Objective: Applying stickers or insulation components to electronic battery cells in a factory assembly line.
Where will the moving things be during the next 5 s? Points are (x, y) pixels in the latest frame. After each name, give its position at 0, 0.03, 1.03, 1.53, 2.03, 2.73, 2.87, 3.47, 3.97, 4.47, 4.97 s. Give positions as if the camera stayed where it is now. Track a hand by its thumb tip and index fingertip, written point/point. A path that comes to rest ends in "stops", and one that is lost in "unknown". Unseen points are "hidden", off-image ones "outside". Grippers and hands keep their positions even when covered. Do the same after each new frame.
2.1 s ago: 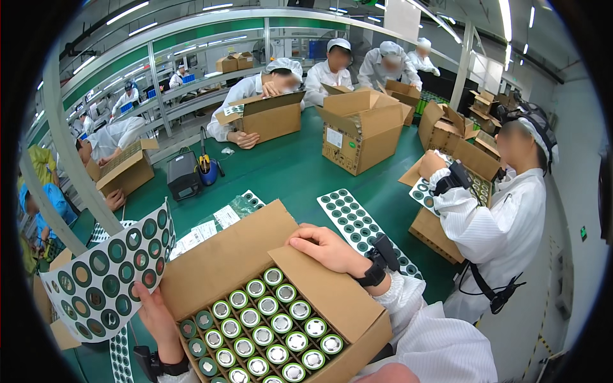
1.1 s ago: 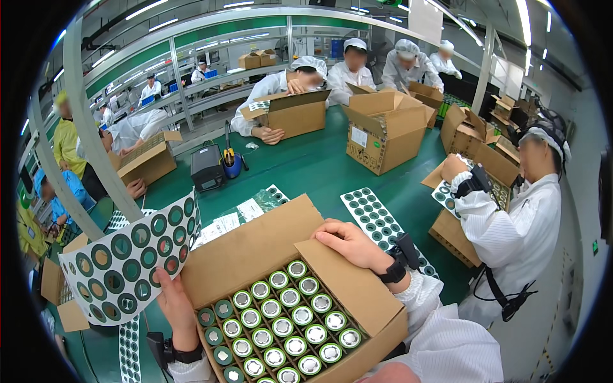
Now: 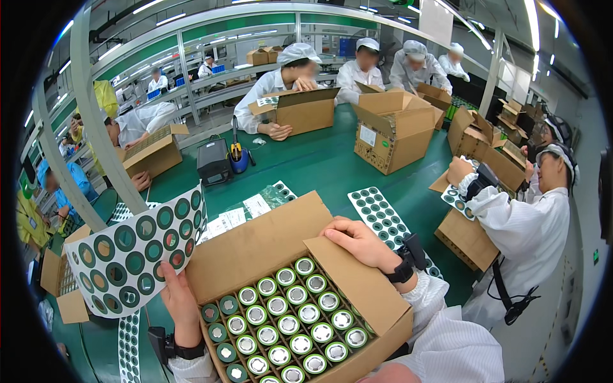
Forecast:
white sheet of green ring stickers: (137, 253) (137, 253) (137, 251) (140, 249) (141, 252) (140, 251) (140, 252) (93, 253) (73, 278) (74, 271) (56, 284)
left hand: (161, 264)/(173, 248) (160, 264)/(173, 248) (163, 264)/(169, 246) (161, 264)/(171, 248) (161, 265)/(173, 250) (162, 265)/(175, 248) (159, 264)/(167, 248) (96, 279)/(99, 259) (78, 283)/(84, 273) (79, 284)/(88, 274) (63, 305)/(70, 285)

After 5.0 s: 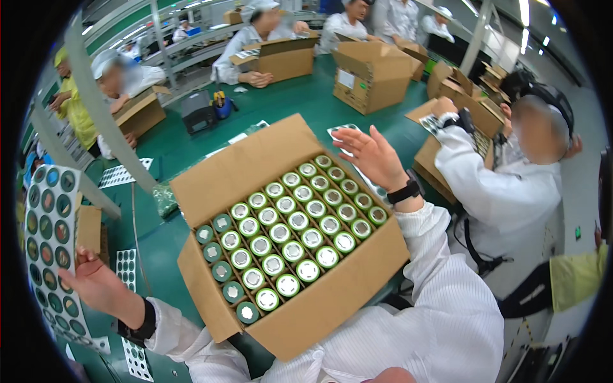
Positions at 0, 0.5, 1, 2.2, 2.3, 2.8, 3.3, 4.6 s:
white sheet of green ring stickers: (54, 249) (55, 252) (78, 242) (76, 242) (88, 302) (97, 321) (113, 249) (146, 208)
left hand: (62, 271)/(68, 246) (62, 274)/(62, 244) (104, 227)/(127, 208) (84, 232)/(90, 207) (91, 264)/(93, 241) (106, 268)/(110, 243) (132, 228)/(136, 224) (156, 213)/(161, 198)
right hand: (371, 127)/(343, 130) (392, 278)/(396, 254) (380, 281)/(377, 261) unknown

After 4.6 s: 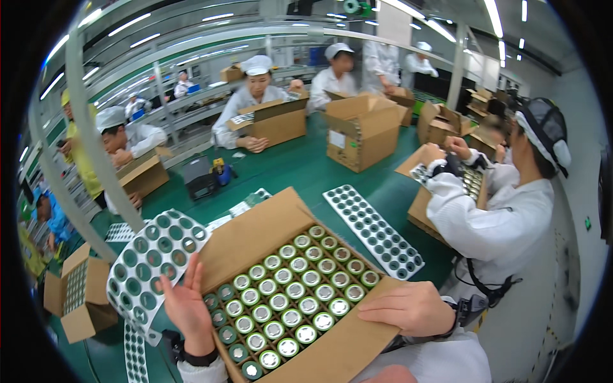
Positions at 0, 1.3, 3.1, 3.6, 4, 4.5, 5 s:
white sheet of green ring stickers: (153, 268) (153, 261) (159, 256) (159, 256) (160, 257) (159, 255) (160, 260)
right hand: (388, 315)/(370, 311) (388, 229)/(371, 245) (372, 238)/(359, 252) (373, 239)/(361, 255) (372, 241)/(366, 258) (369, 245)/(366, 260) (376, 237)/(361, 249)

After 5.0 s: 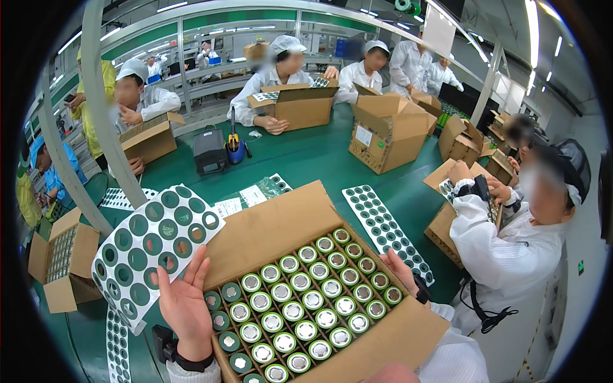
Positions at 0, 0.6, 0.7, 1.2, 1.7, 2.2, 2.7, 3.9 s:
left hand: (157, 266)/(167, 252) (158, 264)/(167, 260) (159, 264)/(168, 260) (158, 264)/(166, 258) (159, 264)/(168, 251) (157, 265)/(167, 251) (157, 266)/(166, 251) (167, 260)/(179, 248)
right hand: (388, 248)/(372, 258) (385, 247)/(368, 258) (386, 247)/(370, 259) (389, 246)/(372, 259) (377, 252)/(373, 264) (380, 245)/(373, 257) (383, 240)/(375, 250) (452, 172)/(443, 172)

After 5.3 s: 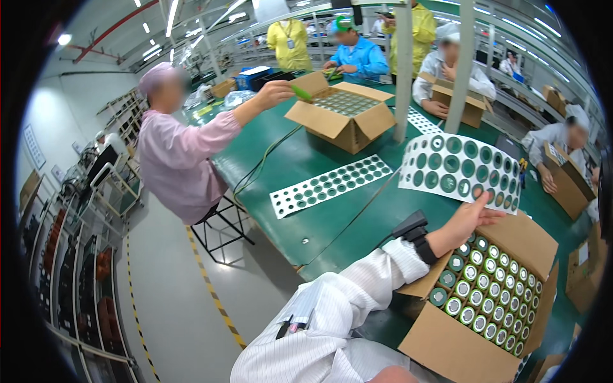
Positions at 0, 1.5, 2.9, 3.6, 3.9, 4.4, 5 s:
white sheet of green ring stickers: (458, 172) (345, 271) (332, 267) stops
left hand: (486, 191)/(498, 198) (390, 281)/(419, 275) (344, 277)/(361, 272) (345, 282)/(363, 275) stops
right hand: (518, 223)/(524, 212) (536, 247)/(532, 235) (491, 373)/(498, 359) (490, 367)/(498, 359) (487, 376)/(493, 362) unknown

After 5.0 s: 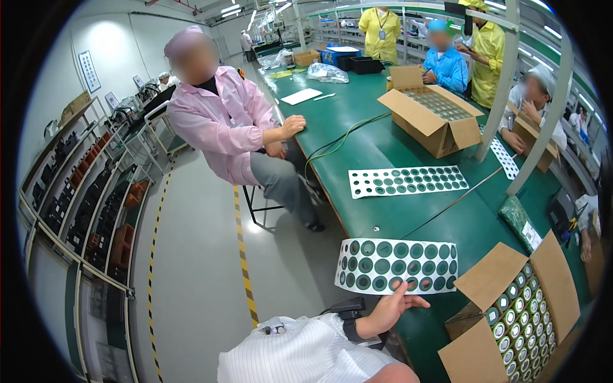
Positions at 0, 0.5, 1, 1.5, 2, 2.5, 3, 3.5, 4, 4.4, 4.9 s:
white sheet of green ring stickers: (398, 266) (389, 259) (427, 209) (502, 227) (491, 225) (492, 222) (493, 226) (495, 228) (496, 230) (495, 226) (491, 227)
left hand: (404, 282)/(420, 282) (395, 274)/(413, 274) (426, 228)/(448, 238) (507, 245)/(516, 247) (504, 247)/(510, 249) (504, 246)/(510, 247) (503, 248)/(510, 250) (507, 250)/(518, 257) stops

